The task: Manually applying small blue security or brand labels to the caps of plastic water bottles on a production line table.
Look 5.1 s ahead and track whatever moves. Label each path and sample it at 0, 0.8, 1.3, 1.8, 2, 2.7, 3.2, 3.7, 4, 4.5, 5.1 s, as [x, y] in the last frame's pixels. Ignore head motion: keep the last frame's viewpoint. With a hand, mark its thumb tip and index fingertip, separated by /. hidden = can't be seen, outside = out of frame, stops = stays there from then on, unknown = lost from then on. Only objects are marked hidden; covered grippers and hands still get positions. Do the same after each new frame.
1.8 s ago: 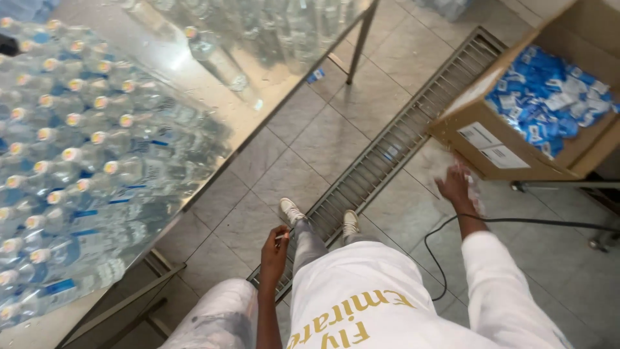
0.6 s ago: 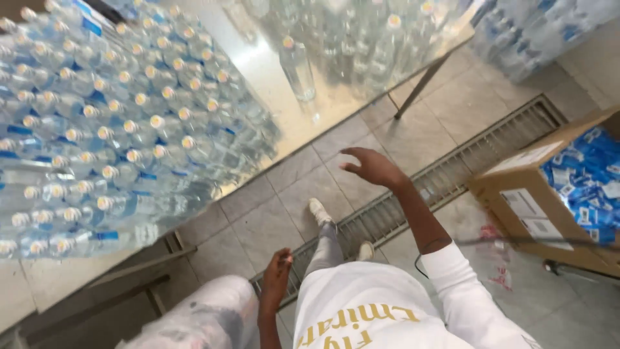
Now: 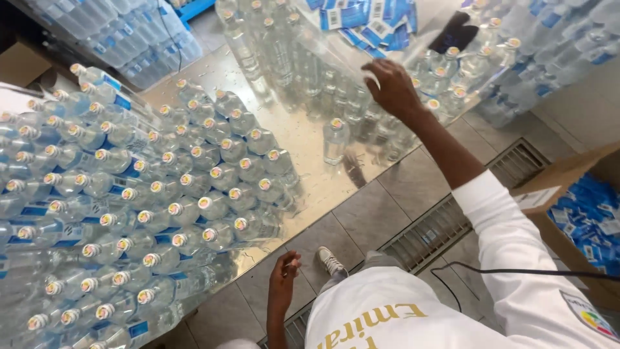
blue and white label sleeve: hidden hidden [343, 123] [326, 159] [320, 184] [346, 139] [359, 141] [354, 138] [354, 136] [368, 140] [358, 150]
left hand: [295, 262]/[296, 253] [338, 212]/[335, 205] [335, 144]/[326, 141] [304, 147]/[308, 147] [303, 143]/[322, 155] [315, 135]/[332, 134] [357, 141]/[343, 141] [352, 131]/[340, 134] [364, 137]/[344, 122] [361, 151]/[355, 154] [340, 146]/[343, 150]

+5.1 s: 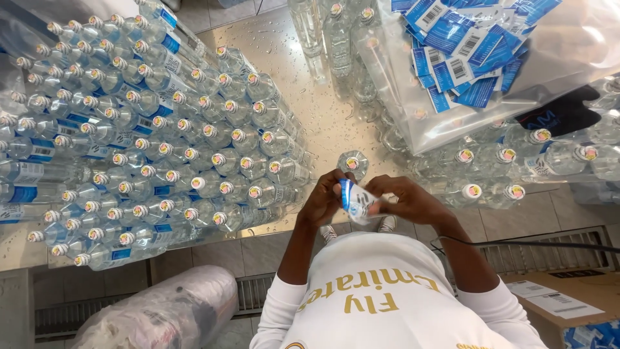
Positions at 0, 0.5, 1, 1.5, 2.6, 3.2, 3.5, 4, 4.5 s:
blue and white label sleeve: [356, 201] [352, 205] [357, 205] [352, 154] [353, 177] hidden hidden hidden hidden
left hand: [342, 186]/[346, 189] [344, 181]/[353, 187] [342, 182]/[346, 186] [358, 156]/[342, 168] [341, 163]/[343, 147] [337, 169]/[337, 151] [335, 169]/[338, 152] [334, 170]/[337, 153] [336, 177]/[335, 170]
right hand: [370, 210]/[371, 207] [374, 205]/[362, 207] [380, 210]/[373, 207] [358, 185]/[362, 181] [364, 157]/[362, 144] [369, 160]/[361, 150] [370, 157]/[361, 151] [372, 156]/[363, 153] [374, 173]/[367, 157]

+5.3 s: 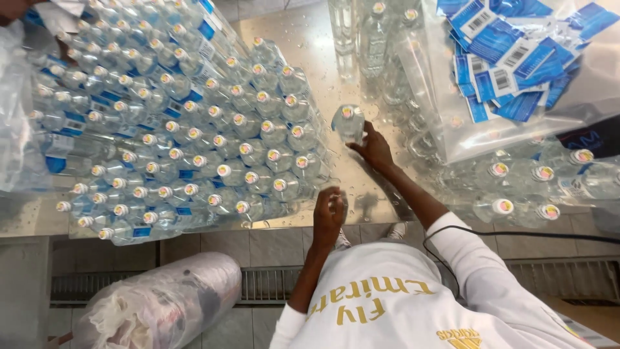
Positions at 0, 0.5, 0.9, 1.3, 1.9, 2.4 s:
clear water bottle: [348, 123] [291, 54] stops
clear water bottle: [342, 24] [342, 24] [338, 20] [341, 72] [382, 150] [383, 152]
left hand: [339, 197]/[338, 190] [302, 231]/[306, 225] [306, 236]/[313, 233] [320, 223]/[328, 222] [371, 227]/[378, 225] [375, 221]/[381, 218]
right hand: [345, 145]/[359, 123] [321, 83]/[313, 58] outside [345, 46]/[342, 32] [390, 142]/[386, 120] [489, 76]/[486, 59]

